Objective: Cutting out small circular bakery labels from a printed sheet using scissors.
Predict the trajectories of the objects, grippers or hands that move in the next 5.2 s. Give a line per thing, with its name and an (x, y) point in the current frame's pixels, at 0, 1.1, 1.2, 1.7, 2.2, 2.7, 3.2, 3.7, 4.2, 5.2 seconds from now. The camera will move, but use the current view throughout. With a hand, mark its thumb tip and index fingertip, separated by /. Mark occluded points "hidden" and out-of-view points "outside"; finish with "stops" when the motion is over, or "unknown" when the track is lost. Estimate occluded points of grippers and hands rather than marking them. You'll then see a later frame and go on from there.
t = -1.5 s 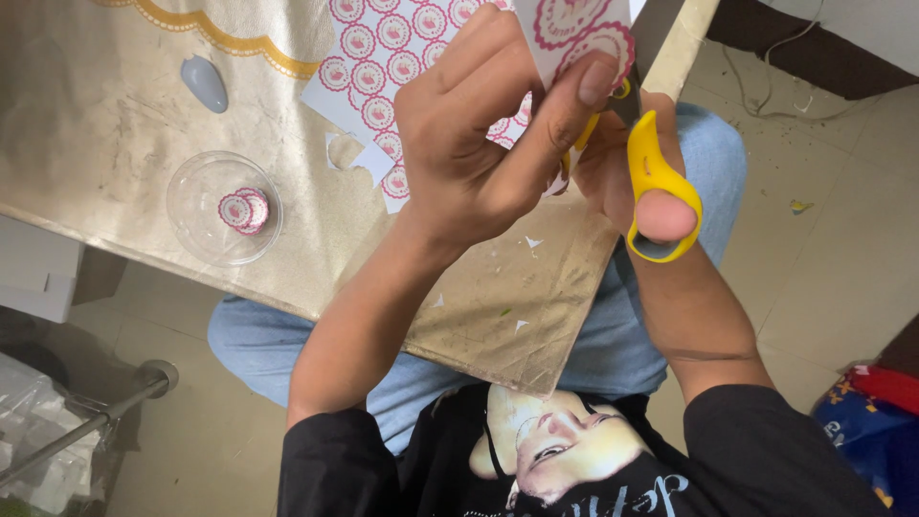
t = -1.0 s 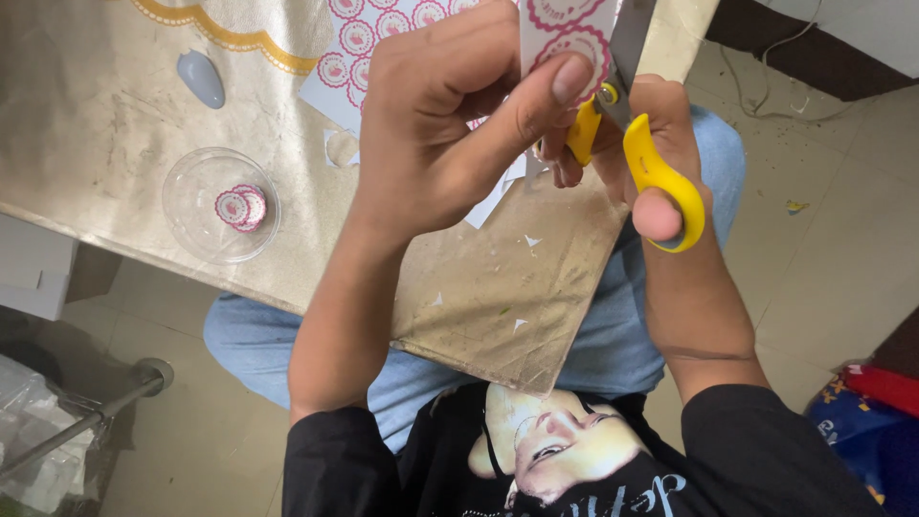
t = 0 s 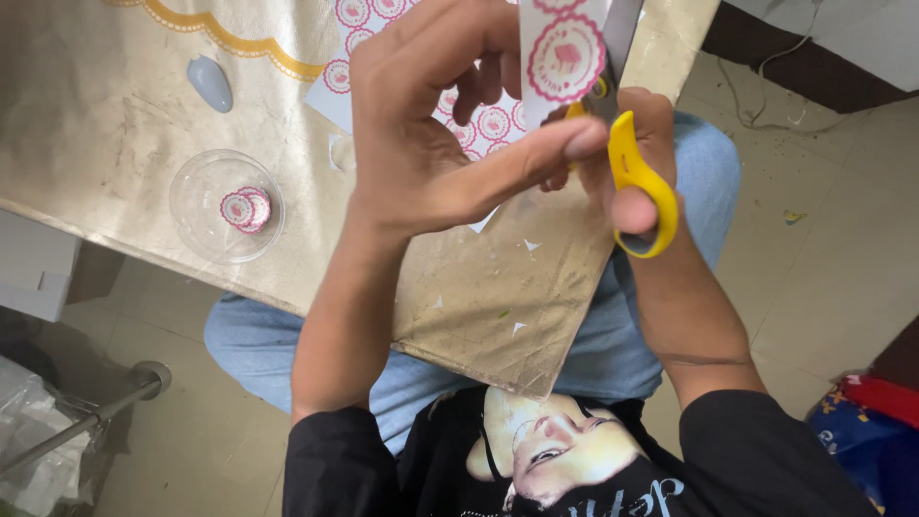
yellow-handled scissors: (606, 109) (597, 114) (591, 116) (584, 115) (585, 116) (607, 103) (613, 102) (607, 106) (590, 111) (597, 94)
paper strip of round pink labels: (564, 50) (557, 44) (551, 48) (541, 45) (541, 46) (567, 36) (575, 38) (564, 43) (544, 50) (570, 36)
left hand: (589, 108)/(527, 68) (553, 38)/(524, 63) (551, 43)/(515, 58) (541, 41)/(506, 57) (548, 47)/(512, 64) (568, 40)/(536, 66) (580, 57)/(552, 77) (567, 53)/(502, 102) (526, 20)/(508, 45) (561, 117)/(544, 57)
right hand: (602, 154)/(562, 141) (635, 191)/(551, 131) (648, 227)/(550, 142) (643, 229)/(549, 130) (648, 231)/(549, 128) (619, 135)/(550, 136) (648, 73)/(553, 96) (618, 124)/(563, 134) (645, 221)/(552, 145) (616, 223)/(558, 96)

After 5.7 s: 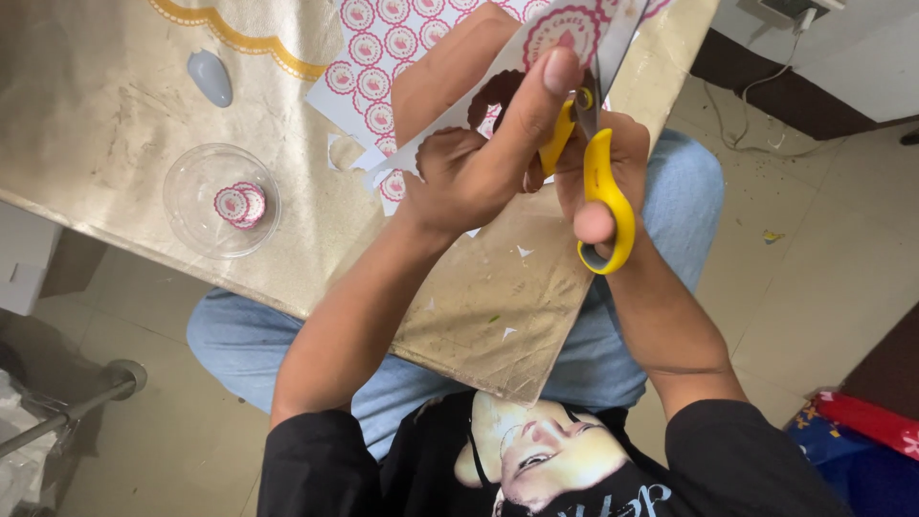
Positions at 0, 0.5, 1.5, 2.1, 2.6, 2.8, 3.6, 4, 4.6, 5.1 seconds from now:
yellow-handled scissors: (589, 118) (603, 117) (596, 122) (612, 121) (617, 121) (628, 125) (627, 122) (618, 120) stops
paper strip of round pink labels: (563, 40) (572, 44) (556, 50) (581, 63) (587, 68) (596, 61) (595, 63) (590, 63) (583, 65) (584, 73)
left hand: (565, 58)/(555, 71) (572, 66)/(568, 67) (553, 64)/(511, 87) (586, 89)/(565, 75) (576, 93)/(566, 96) (581, 74)/(568, 79) (580, 73)/(569, 71) (580, 87)/(574, 85) (562, 77)/(550, 90) (574, 80)/(563, 83)
right hand: (599, 234)/(538, 135) (608, 135)/(556, 126) (617, 187)/(550, 148) (599, 112)/(550, 108) (618, 113)/(570, 102) (636, 111)/(579, 116) (646, 106)/(565, 147) (629, 152)/(555, 135) (644, 107)/(556, 148) (602, 99)/(541, 126)

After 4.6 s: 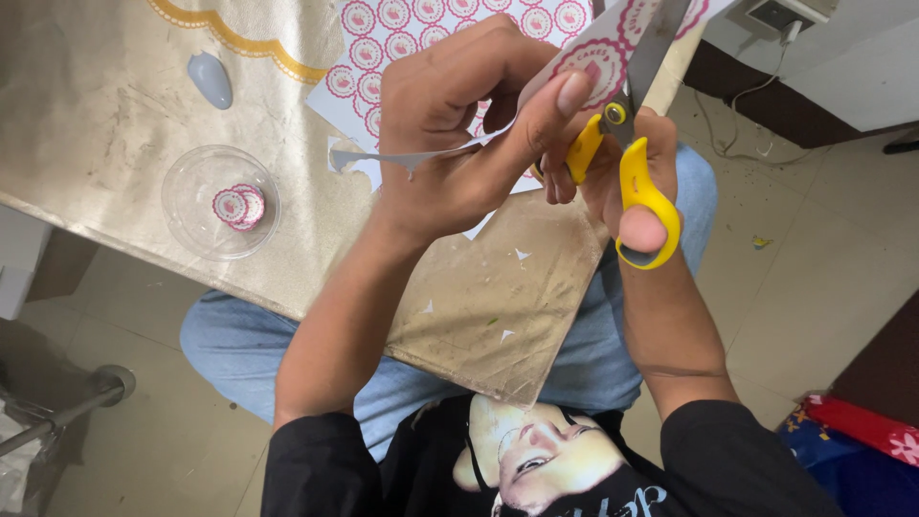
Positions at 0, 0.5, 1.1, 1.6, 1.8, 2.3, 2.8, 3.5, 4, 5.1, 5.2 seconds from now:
yellow-handled scissors: (619, 128) (621, 129) (627, 127) (614, 135) (605, 143) (608, 143) (631, 125) (634, 124) (622, 125) (603, 129) (602, 128)
paper strip of round pink labels: (593, 69) (594, 77) (589, 76) (573, 87) (562, 98) (559, 98) (601, 77) (605, 76) (585, 78) (563, 69) (565, 69)
left hand: (572, 80)/(559, 93) (584, 83)/(572, 86) (577, 81)/(555, 96) (566, 88)/(534, 97) (555, 100)/(526, 110) (555, 100)/(526, 123) (588, 91)/(587, 103) (592, 85)/(581, 100) (573, 87)/(558, 99) (564, 74)/(565, 60) (565, 76)/(562, 70)
right hand: (647, 113)/(558, 151) (606, 104)/(544, 129) (634, 95)/(557, 133) (629, 107)/(567, 136) (664, 245)/(567, 150) (665, 239)/(573, 152) (616, 116)/(562, 110) (656, 98)/(575, 133) (633, 140)/(578, 145) (616, 165)/(554, 145) (611, 150)/(558, 147)

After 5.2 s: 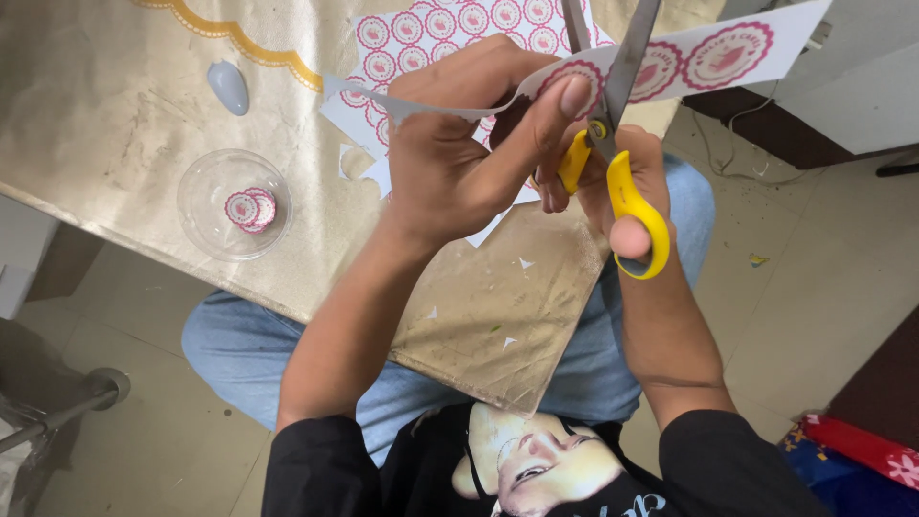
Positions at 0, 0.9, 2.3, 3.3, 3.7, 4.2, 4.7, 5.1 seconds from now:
yellow-handled scissors: (603, 142) (596, 143) (635, 143) (614, 150) (611, 134) (601, 130) stops
paper strip of round pink labels: (572, 85) (554, 91) (586, 96) (571, 103) (581, 88) (573, 63) stops
left hand: (572, 91)/(569, 86) (561, 89)/(555, 88) (589, 105)/(584, 106) (577, 103)/(565, 123) (597, 111)/(584, 99) (562, 62)/(547, 71) (563, 62)/(537, 82) (561, 61)/(537, 84)
right hand: (611, 163)/(559, 159) (626, 207)/(550, 156) (625, 122)/(581, 161) (617, 151)/(570, 152) (622, 169)/(566, 154) (648, 234)/(552, 143) (626, 208)/(549, 153) (629, 200)/(558, 147)

